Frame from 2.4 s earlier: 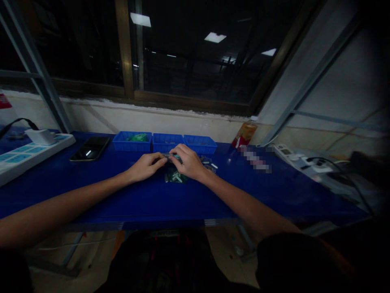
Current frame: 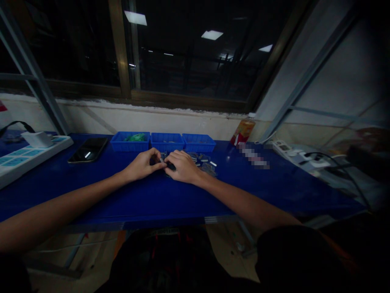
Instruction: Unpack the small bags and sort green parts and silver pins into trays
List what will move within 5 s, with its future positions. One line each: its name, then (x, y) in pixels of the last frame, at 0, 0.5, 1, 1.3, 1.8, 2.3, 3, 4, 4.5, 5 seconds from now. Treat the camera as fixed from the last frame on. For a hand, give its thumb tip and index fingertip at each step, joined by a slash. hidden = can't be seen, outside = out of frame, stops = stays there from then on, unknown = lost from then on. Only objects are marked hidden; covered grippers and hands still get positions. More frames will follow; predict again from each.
left hand: (165, 164)/(160, 160) (164, 162)/(161, 160) (163, 161)/(161, 156) (164, 162)/(162, 160) (163, 160)/(160, 155) (163, 159)/(160, 158) (163, 159)/(161, 158) (163, 159)/(161, 155) (160, 156)/(161, 154) (162, 160)/(162, 159)
right hand: (165, 168)/(166, 165) (169, 163)/(169, 162) (168, 164)/(169, 163) (167, 165)/(168, 164) (165, 164)/(164, 159) (167, 159)/(164, 158) (169, 158)/(167, 162) (168, 159)/(168, 164) (164, 164)/(167, 162) (165, 166)/(170, 169)

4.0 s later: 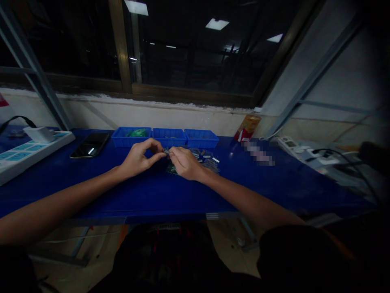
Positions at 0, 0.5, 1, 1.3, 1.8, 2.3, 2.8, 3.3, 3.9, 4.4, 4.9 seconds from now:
small clear bag with silver pin: (167, 152) (167, 152) (167, 154) (168, 157) (167, 156) (167, 152) (167, 154) (167, 154) (166, 155) (190, 140) (190, 139)
left hand: (165, 155)/(163, 150) (162, 151)/(162, 150) (164, 155)/(164, 155) (164, 156)/(165, 154) (164, 154)/(164, 154) (161, 152)/(165, 148) (163, 153)/(164, 151) (163, 155)/(165, 153) (163, 151)/(163, 155) (171, 173)/(174, 160) (171, 168)/(169, 168)
right hand: (170, 155)/(170, 160) (166, 160)/(169, 158) (167, 162)/(172, 165) (167, 161)/(171, 164) (166, 161)/(168, 161) (168, 156)/(168, 155) (166, 159)/(168, 158) (168, 158)/(168, 161) (168, 159)/(167, 153) (187, 139)/(187, 137) (186, 139)/(188, 137)

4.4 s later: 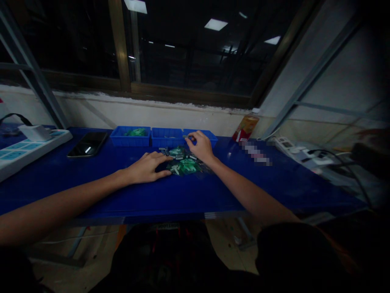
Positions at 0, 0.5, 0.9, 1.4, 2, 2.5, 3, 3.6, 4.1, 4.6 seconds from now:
clear bag of green parts: (174, 168) (176, 165) (170, 159) (172, 154) (169, 155) stops
left hand: (170, 172)/(173, 160) (170, 167)/(168, 167) (163, 152)/(162, 154) (160, 152)/(162, 152) (158, 153)/(160, 153) (160, 152)/(157, 152) (158, 154)/(160, 151) (159, 157)/(157, 157) (160, 156)/(156, 155) (162, 159)/(162, 156)
right hand: (186, 139)/(186, 137) (185, 139)/(187, 137) (185, 140)/(187, 137) (180, 142)/(180, 141) (167, 157)/(166, 156) (166, 158)/(165, 155) (170, 159)/(165, 156) (170, 162)/(164, 159) stops

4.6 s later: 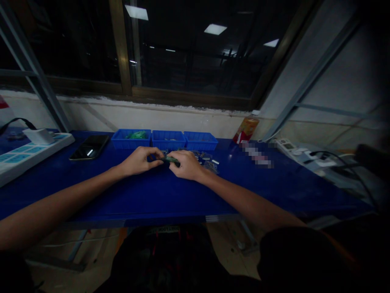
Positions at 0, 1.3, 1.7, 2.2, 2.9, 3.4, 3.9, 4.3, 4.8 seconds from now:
left hand: (162, 162)/(162, 159) (161, 166)/(158, 165) (160, 165)/(158, 164) (160, 163)/(156, 163) (161, 153)/(160, 156) (156, 156)/(159, 160) (156, 158)/(160, 160) (159, 151)/(157, 155) (160, 153)/(161, 155)
right hand: (172, 162)/(167, 161) (171, 162)/(166, 159) (171, 157)/(170, 156) (170, 156)/(171, 156) (179, 158)/(168, 155) (178, 160)/(167, 157) (179, 158)/(168, 156) (180, 152)/(171, 139) (169, 154)/(173, 157)

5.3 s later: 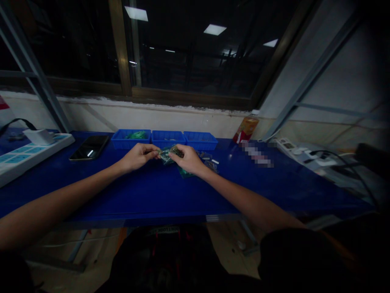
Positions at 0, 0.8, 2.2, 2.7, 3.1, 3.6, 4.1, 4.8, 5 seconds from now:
clear bag of green parts: (168, 155) (169, 152) (169, 159) (192, 136) (144, 127) (138, 135) stops
left hand: (160, 154)/(161, 155) (162, 152)/(159, 157) (162, 165)/(158, 167) (162, 169)/(161, 170) (162, 170)/(162, 169) (162, 165)/(165, 159) (156, 157)/(164, 154) (156, 158)/(158, 155) (155, 158)/(153, 158)
right hand: (169, 153)/(172, 157) (178, 152)/(165, 150) (169, 160)/(165, 158) (190, 137)/(188, 136) (149, 127)/(145, 125) (171, 155)/(168, 153) (168, 159)/(165, 152) (169, 167)/(162, 163) (168, 167)/(161, 164)

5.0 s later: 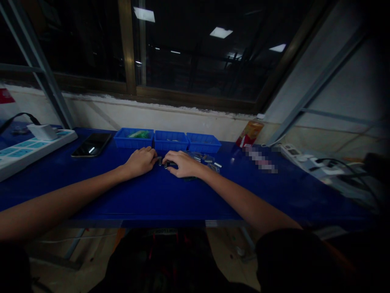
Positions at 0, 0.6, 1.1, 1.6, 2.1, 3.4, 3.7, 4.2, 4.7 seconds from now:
small clear bag with silver pin: (161, 160) (165, 156) (165, 154) (165, 154) (165, 154) (166, 152) (176, 141) (188, 141) (189, 141)
left hand: (157, 158)/(155, 158) (162, 155)/(161, 159) (162, 154)/(162, 157) (165, 158)/(165, 153) (163, 154)/(161, 159) (163, 154)/(164, 155) (167, 165)/(168, 155) (165, 166)/(169, 159) (165, 163)/(165, 163)
right hand: (170, 168)/(163, 165) (166, 158)/(164, 156) (165, 158)/(165, 153) (168, 153)/(168, 157) (167, 157)/(166, 156) (166, 156)/(165, 152) (179, 144)/(178, 141) (187, 141)/(188, 140) (187, 141)/(188, 140)

